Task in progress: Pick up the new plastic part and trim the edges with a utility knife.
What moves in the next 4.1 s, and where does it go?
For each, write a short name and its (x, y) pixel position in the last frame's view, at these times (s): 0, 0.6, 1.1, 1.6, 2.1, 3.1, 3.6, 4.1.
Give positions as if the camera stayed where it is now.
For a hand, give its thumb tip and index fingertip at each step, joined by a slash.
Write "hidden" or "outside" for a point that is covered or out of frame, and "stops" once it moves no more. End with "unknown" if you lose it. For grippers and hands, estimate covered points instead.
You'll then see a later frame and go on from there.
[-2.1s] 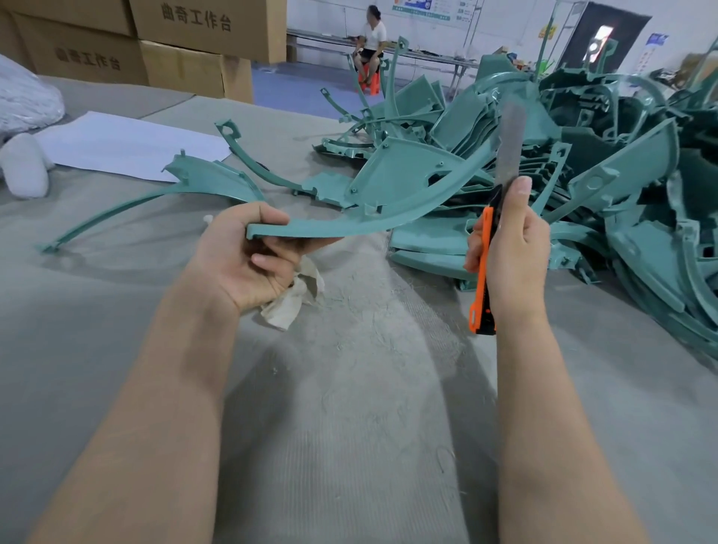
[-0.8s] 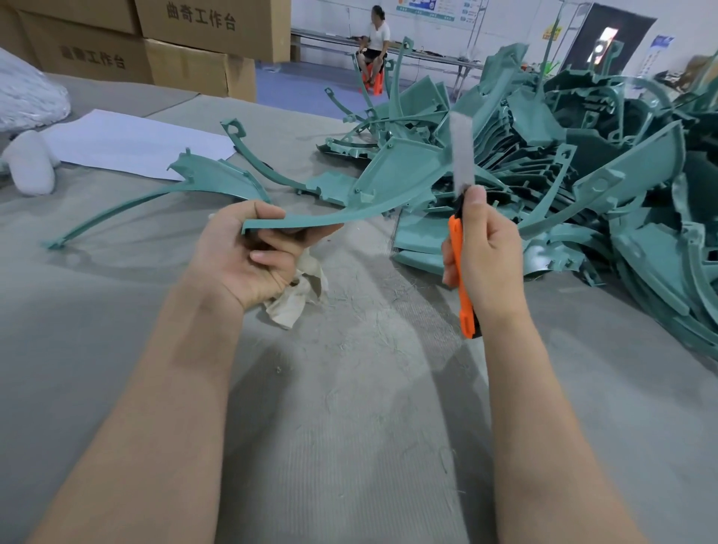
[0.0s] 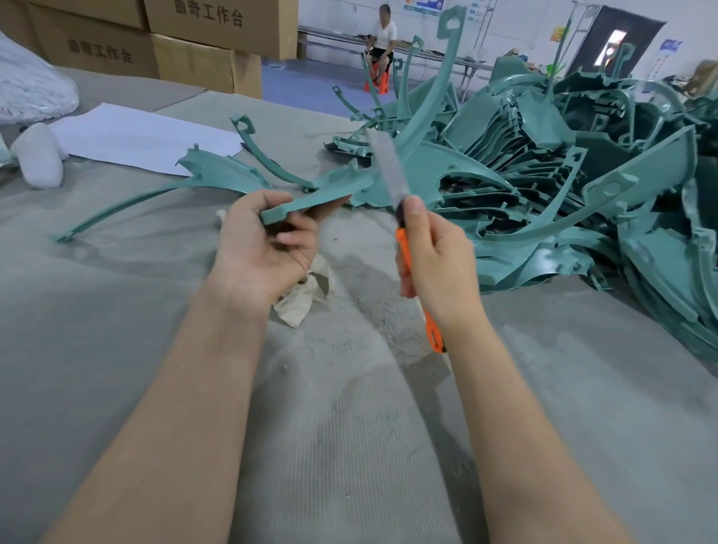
green curved plastic part: (359, 177) (365, 171) (363, 171) (375, 158) (346, 175) (381, 176) (382, 188) (388, 182)
orange utility knife: (406, 245) (412, 245) (321, 290) (384, 257) (356, 265) (460, 228) (452, 228) (391, 244)
left hand: (299, 206)/(322, 194) (304, 203)/(327, 185) (304, 203)/(319, 197) (310, 201)/(319, 189) (307, 196)/(318, 194) (342, 212)/(355, 204) (343, 221)/(370, 219) (337, 217)/(363, 211)
right hand: (407, 198)/(399, 250) (411, 198)/(407, 253) (294, 265)/(323, 306) (382, 204)/(387, 264) (344, 212)/(352, 271) (478, 175)/(460, 238) (459, 180)/(460, 239) (381, 215)/(386, 256)

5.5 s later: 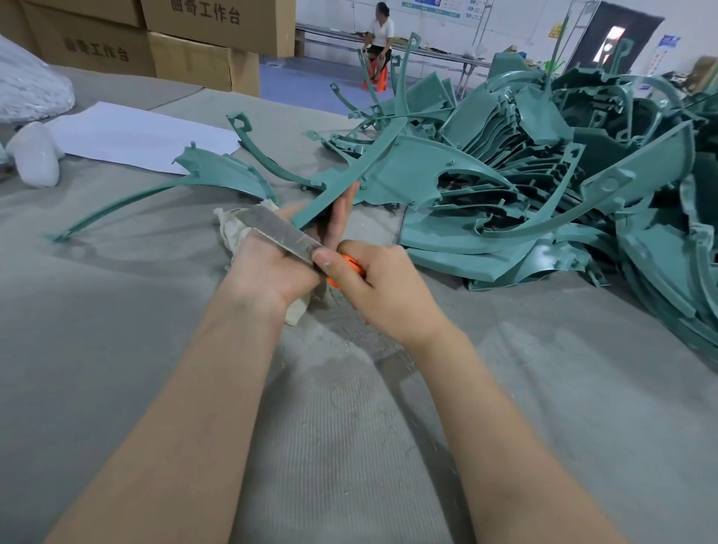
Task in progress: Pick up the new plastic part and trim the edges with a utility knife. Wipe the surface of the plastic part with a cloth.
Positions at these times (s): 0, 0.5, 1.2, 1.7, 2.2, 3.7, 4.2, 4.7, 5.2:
green curved plastic part: (357, 168) (358, 164) (230, 75) (166, 69) (239, 121) (333, 143) (367, 161) (391, 159) (387, 201)
orange utility knife: (340, 267) (359, 246) (406, 277) (432, 318) stops
off-white cloth: (236, 233) (236, 233) (236, 233) (236, 233) (316, 196) (404, 150) (432, 206) (370, 166) (459, 218)
left hand: (317, 200)/(355, 180) (329, 205)/(355, 182) (233, 137)/(241, 121) (198, 141)/(208, 124) (233, 162)/(242, 156) (333, 179)/(344, 152) (332, 170)/(345, 146) (362, 192)/(375, 168) (355, 190)/(373, 180)
right hand: (318, 248)/(346, 286) (349, 221)/(361, 264) (393, 214)/(394, 248) (342, 220)/(365, 215) (341, 140)/(336, 177) (353, 199)/(373, 161) (475, 141)/(454, 173) (361, 188)/(401, 166) (479, 220)/(471, 188)

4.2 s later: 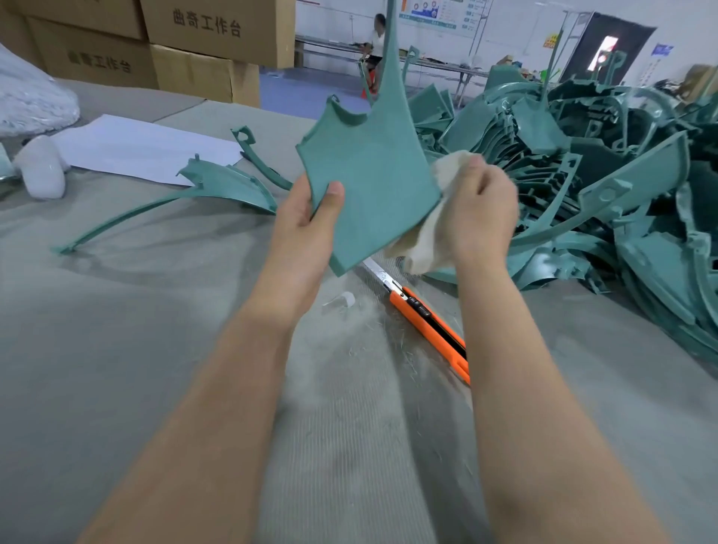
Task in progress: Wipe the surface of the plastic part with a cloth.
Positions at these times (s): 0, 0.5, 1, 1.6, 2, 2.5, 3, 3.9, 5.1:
green curved plastic part: (370, 174) (393, 172) (390, 213) (412, 268) (415, 226) (353, 238) (351, 233) (331, 232) (341, 231)
off-white cloth: (435, 219) (372, 181) (460, 229) (491, 199) (498, 222) (519, 226) (511, 235) (509, 233) (497, 257)
left hand: (335, 183)/(349, 160) (365, 204)/(378, 180) (358, 202)/(376, 193) (372, 259)/(400, 261) (365, 212)/(377, 213) (340, 238)/(342, 225) (337, 233)/(342, 216) (315, 231)/(315, 213) (323, 228)/(328, 208)
right hand: (476, 154)/(455, 184) (364, 200)/(403, 178) (480, 230)/(472, 198) (470, 190)/(466, 180) (500, 219)/(507, 205) (518, 216)/(530, 197) (537, 223)/(514, 229) (529, 208)/(525, 189) (546, 215)/(513, 239)

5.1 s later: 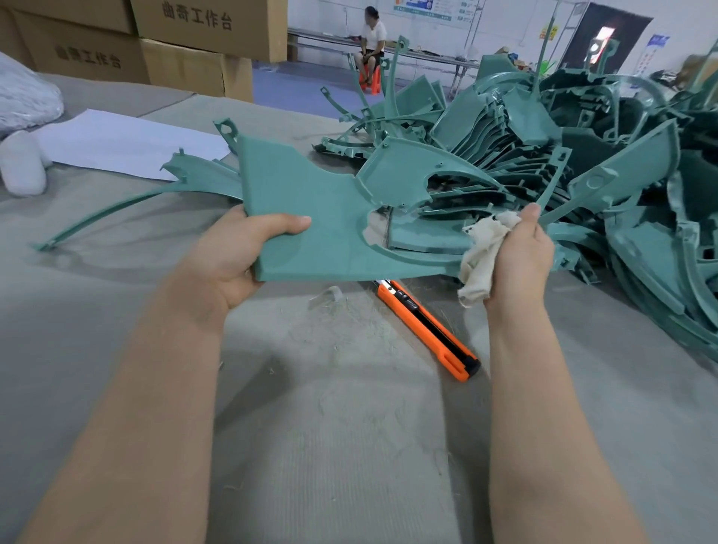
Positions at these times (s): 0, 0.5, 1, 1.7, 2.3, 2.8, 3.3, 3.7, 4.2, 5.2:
green curved plastic part: (325, 224) (337, 190) (374, 211) (369, 192) (360, 191) (400, 212) (367, 212) (354, 190) (300, 163) (399, 145)
off-white cloth: (485, 249) (504, 206) (411, 254) (399, 197) (413, 183) (461, 229) (380, 201) (392, 158) (356, 202) (367, 280)
left hand: (307, 221)/(311, 201) (336, 204)/(333, 183) (387, 242)/(399, 220) (383, 245)/(388, 242) (384, 225)/(385, 206) (389, 241)/(398, 233) (375, 264)/(393, 258) (371, 240)/(374, 232) (244, 150)/(309, 141) (365, 193)/(369, 132)
right hand: (534, 205)/(500, 231) (596, 161)/(575, 154) (449, 175)/(421, 205) (421, 150)/(381, 159) (403, 179)/(406, 140) (508, 198)/(473, 208) (393, 142)/(369, 153) (400, 159)/(388, 151) (360, 199)/(359, 173) (390, 173)/(381, 157)

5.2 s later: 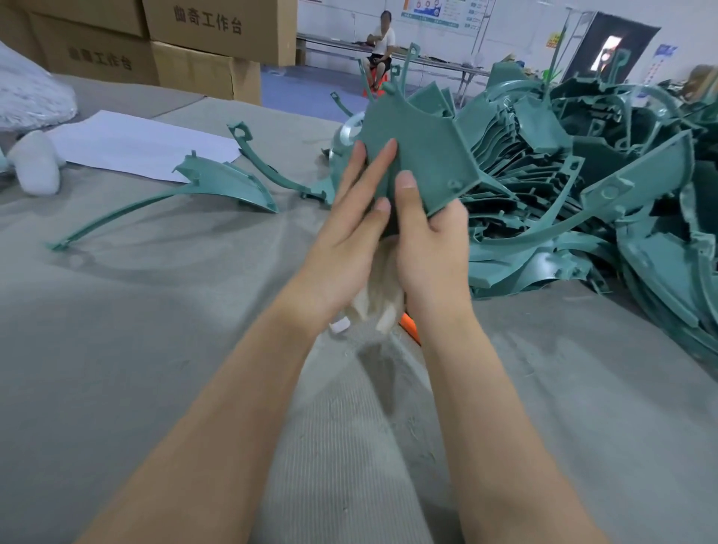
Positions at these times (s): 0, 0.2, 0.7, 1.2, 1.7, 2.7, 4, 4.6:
green curved plastic part: (415, 151) (383, 173) (333, 221) (367, 280) (339, 229) (339, 206) (391, 198) (390, 221)
off-white cloth: (379, 286) (385, 274) (383, 299) (420, 213) (367, 206) (306, 223) (441, 227) (499, 233)
left hand: (380, 199)/(386, 139) (315, 141)/(385, 162) (319, 211)/(350, 210) (370, 209)/(394, 215) (323, 185)/(355, 190) (284, 177)/(324, 198) (418, 238)/(418, 226) (391, 265)/(402, 250)
right hand: (406, 180)/(396, 164) (390, 189)/(396, 205) (365, 277)/(349, 258) (479, 162)/(499, 149) (368, 228)/(354, 186) (311, 252)/(295, 214) (447, 218)/(441, 218) (537, 223)/(523, 222)

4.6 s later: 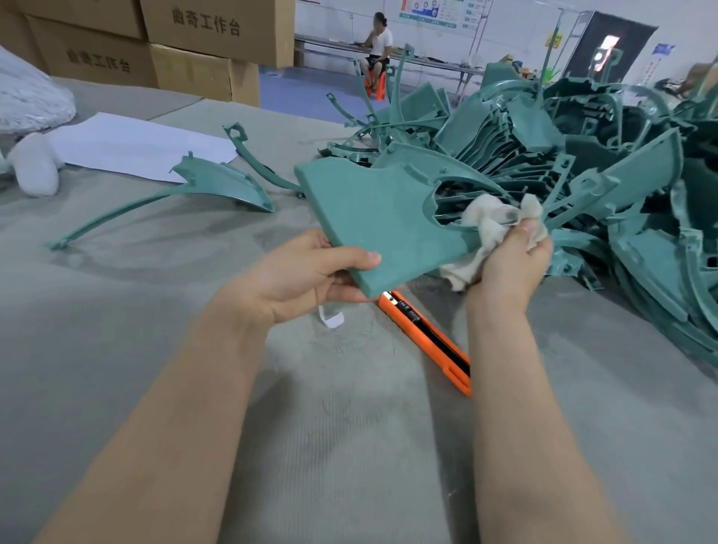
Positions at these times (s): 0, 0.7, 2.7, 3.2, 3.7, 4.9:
green curved plastic part: (381, 219) (386, 243) (329, 234) (328, 237) (337, 236) (285, 157)
off-white cloth: (489, 230) (505, 239) (484, 232) (480, 229) (461, 233) (352, 229)
left hand: (382, 261)/(393, 247) (362, 254)/(373, 237) (289, 222)/(291, 205) (283, 224)/(280, 206) (293, 228)/(288, 208) (273, 182)/(218, 159)
right hand: (526, 220)/(512, 219) (545, 230)/(511, 225) (514, 211)/(497, 208) (514, 211)/(493, 204) (500, 215)/(479, 206) (328, 224)/(353, 273)

